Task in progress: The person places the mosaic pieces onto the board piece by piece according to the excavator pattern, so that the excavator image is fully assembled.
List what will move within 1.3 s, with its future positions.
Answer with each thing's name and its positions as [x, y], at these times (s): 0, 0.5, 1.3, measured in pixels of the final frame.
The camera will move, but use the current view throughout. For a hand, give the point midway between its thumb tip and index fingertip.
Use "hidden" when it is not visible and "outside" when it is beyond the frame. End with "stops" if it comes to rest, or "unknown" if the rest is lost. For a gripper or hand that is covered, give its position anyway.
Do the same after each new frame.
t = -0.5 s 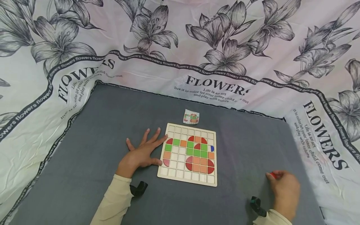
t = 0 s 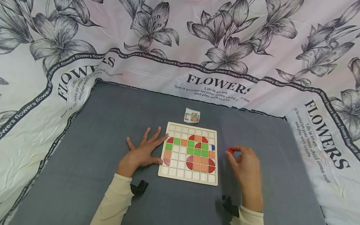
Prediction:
small red mosaic piece: [231, 151] [184, 156] [174, 162]
right hand: [231, 151] [185, 157] [175, 163]

